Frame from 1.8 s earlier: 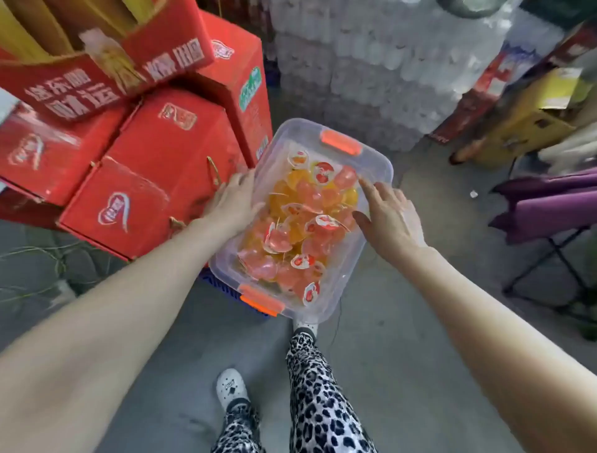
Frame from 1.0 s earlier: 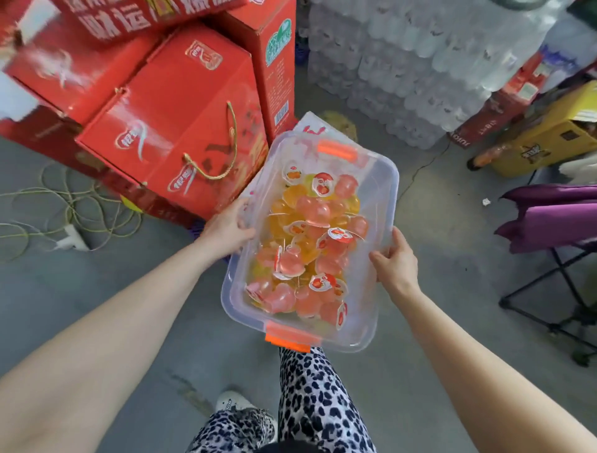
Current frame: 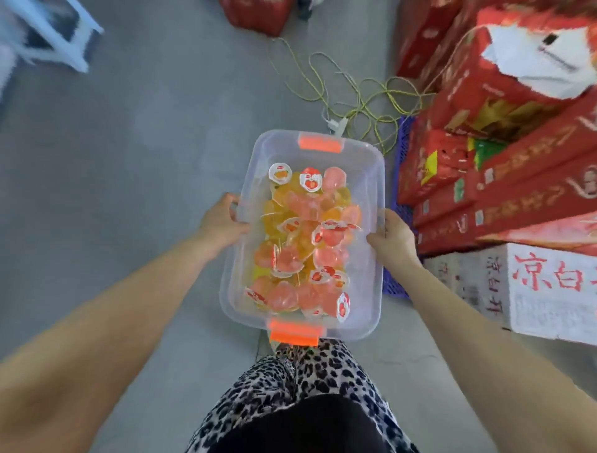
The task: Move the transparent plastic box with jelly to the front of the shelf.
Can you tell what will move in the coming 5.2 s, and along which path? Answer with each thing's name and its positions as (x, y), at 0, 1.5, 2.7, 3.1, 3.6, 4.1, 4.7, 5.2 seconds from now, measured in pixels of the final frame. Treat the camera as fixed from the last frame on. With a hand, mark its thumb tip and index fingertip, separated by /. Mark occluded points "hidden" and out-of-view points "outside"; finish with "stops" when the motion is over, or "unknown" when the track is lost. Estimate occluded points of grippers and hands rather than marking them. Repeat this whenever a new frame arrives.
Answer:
transparent plastic box with orange latches: (306, 235) outside outside outside outside outside outside outside
left hand: (247, 229)/(243, 208) outside outside outside outside outside outside outside
right hand: (372, 236)/(372, 217) outside outside outside outside outside outside outside

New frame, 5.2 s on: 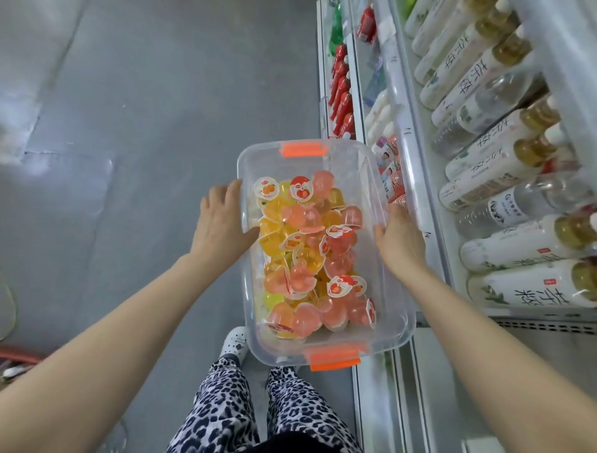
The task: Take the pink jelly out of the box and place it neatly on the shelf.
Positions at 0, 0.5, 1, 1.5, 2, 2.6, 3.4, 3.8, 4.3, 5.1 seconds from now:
transparent plastic box with orange latches: (322, 252) (313, 240) stops
pink jelly cup: hidden hidden (343, 250) (367, 257) outside outside outside outside outside outside
pink jelly cup: hidden hidden hidden (307, 223) (396, 314) outside outside outside outside outside
left hand: (258, 228)/(240, 186) (284, 216)/(292, 202) (299, 218)/(331, 213) (302, 238)/(318, 210) (385, 342)/(405, 304) outside outside outside outside outside
right hand: (381, 227)/(389, 203) (318, 233)/(337, 225) (331, 260)/(349, 236) (351, 265)/(378, 244) (513, 429)/(564, 419) outside outside outside outside outside

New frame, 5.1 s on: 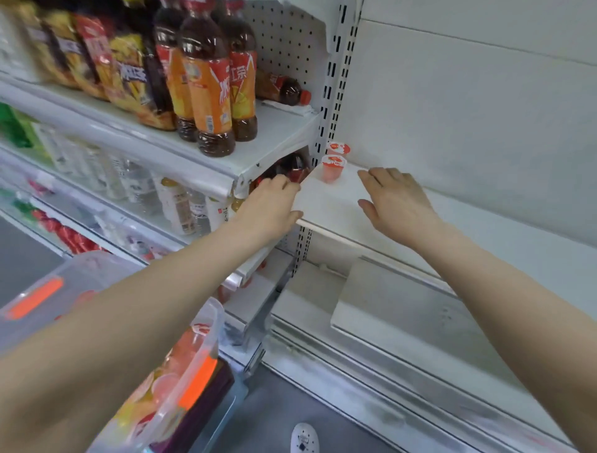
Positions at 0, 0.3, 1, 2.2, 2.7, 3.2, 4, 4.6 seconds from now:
pink jelly cup: hidden hidden (161, 346) (174, 327) (242, 276) (346, 191) (320, 175) (318, 178)
pink jelly cup: hidden hidden hidden (124, 365) (166, 308) (278, 233) (299, 193) (305, 194)
left hand: (301, 211)/(297, 185) (206, 264)/(207, 239) (78, 375)/(86, 363) (124, 369)/(109, 358) (172, 313)/(171, 290) (285, 244)/(277, 228) (312, 206)/(297, 188) (316, 208)/(297, 188)
right hand: (364, 202)/(366, 173) (306, 266)/(306, 234) (180, 336)/(154, 328) (170, 341)/(176, 313) (227, 292)/(240, 264) (336, 198)/(349, 185) (320, 184)/(325, 175) (336, 184)/(328, 172)

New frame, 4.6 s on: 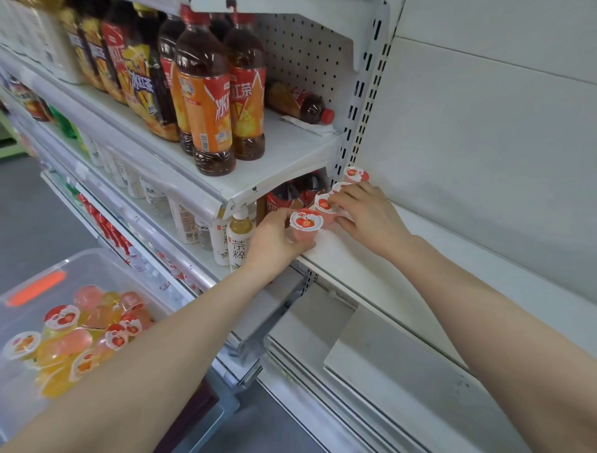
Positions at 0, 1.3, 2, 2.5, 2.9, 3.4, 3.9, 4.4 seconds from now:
pink jelly cup: hidden hidden (138, 376) (128, 351) (141, 344) (202, 336) (393, 242) (393, 204)
pink jelly cup: hidden hidden hidden (103, 394) (84, 363) (133, 335) (321, 260) (365, 229)
left hand: (315, 242)/(298, 216) (38, 394)/(47, 372) (52, 394)/(67, 370) (86, 416)/(85, 393) (88, 385)/(83, 349) (140, 360)/(142, 321) (335, 279)/(328, 239) (370, 241)/(364, 204)
right hand: (343, 217)/(337, 202) (121, 408)/(126, 379) (138, 376)/(141, 366) (105, 351)/(133, 342) (120, 357)/(138, 333) (188, 343)/(201, 328) (378, 237)/(393, 231) (384, 208)/(391, 200)

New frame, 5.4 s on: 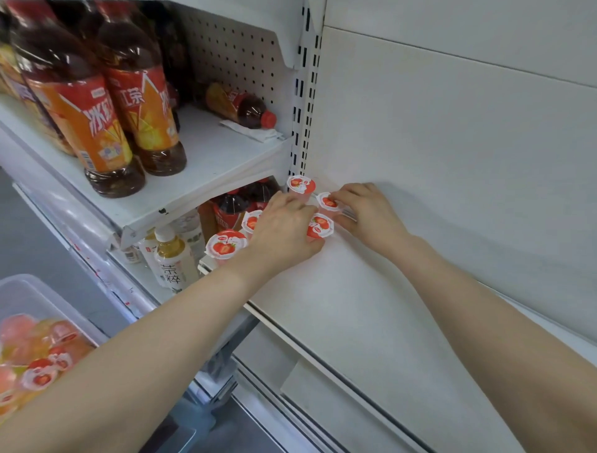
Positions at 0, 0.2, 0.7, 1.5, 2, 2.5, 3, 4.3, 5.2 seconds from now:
pink jelly cup: hidden hidden hidden hidden hidden (70, 398) (63, 386) (31, 399) (281, 302)
pink jelly cup: hidden hidden hidden hidden hidden hidden (42, 380) (17, 389) (143, 337)
left hand: (324, 236)/(313, 217) (324, 236)/(310, 207) (258, 258)/(266, 215) outside outside outside/(8, 363) (30, 392)/(43, 366) (21, 409)/(20, 374) (155, 359)/(154, 317)
right hand: (333, 216)/(333, 200) (343, 219)/(337, 196) (326, 251)/(331, 214) (47, 435)/(63, 391) (70, 382)/(60, 365) (85, 392)/(55, 374) (62, 395)/(65, 367) (26, 412)/(54, 366) (274, 300)/(295, 282)

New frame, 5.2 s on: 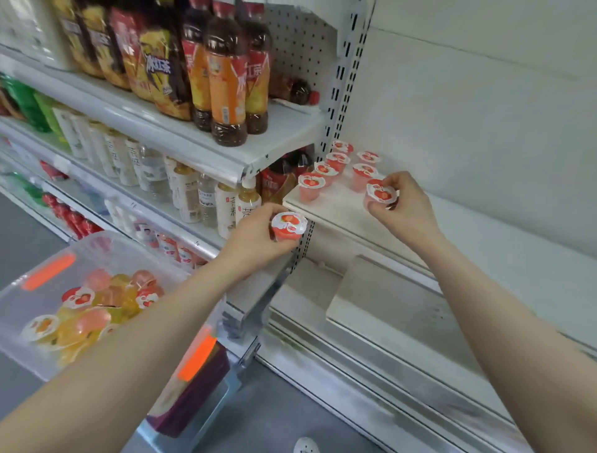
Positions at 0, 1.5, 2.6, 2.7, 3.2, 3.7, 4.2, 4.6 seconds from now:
pink jelly cup: (381, 194) (361, 181) (319, 195) hidden hidden hidden hidden hidden
pink jelly cup: (288, 227) (346, 199) (319, 212) (319, 212) hidden hidden hidden hidden
pink jelly cup: (164, 364) (164, 364) (164, 364) (164, 364) (166, 369) (172, 304) (170, 304) (168, 298)
left hand: (298, 240)/(291, 216) (354, 211)/(337, 188) (108, 325)/(105, 303) (101, 338)/(99, 322) (96, 346)/(96, 339) (102, 324)/(98, 303) (89, 323)/(86, 312) (95, 315)/(80, 304)
right hand: (370, 199)/(381, 188) (365, 196)/(362, 183) (188, 303)/(190, 285) (167, 319)/(170, 306) (149, 367)/(169, 342) (163, 315)/(168, 302) (172, 317)/(166, 299) (165, 313)/(168, 294)

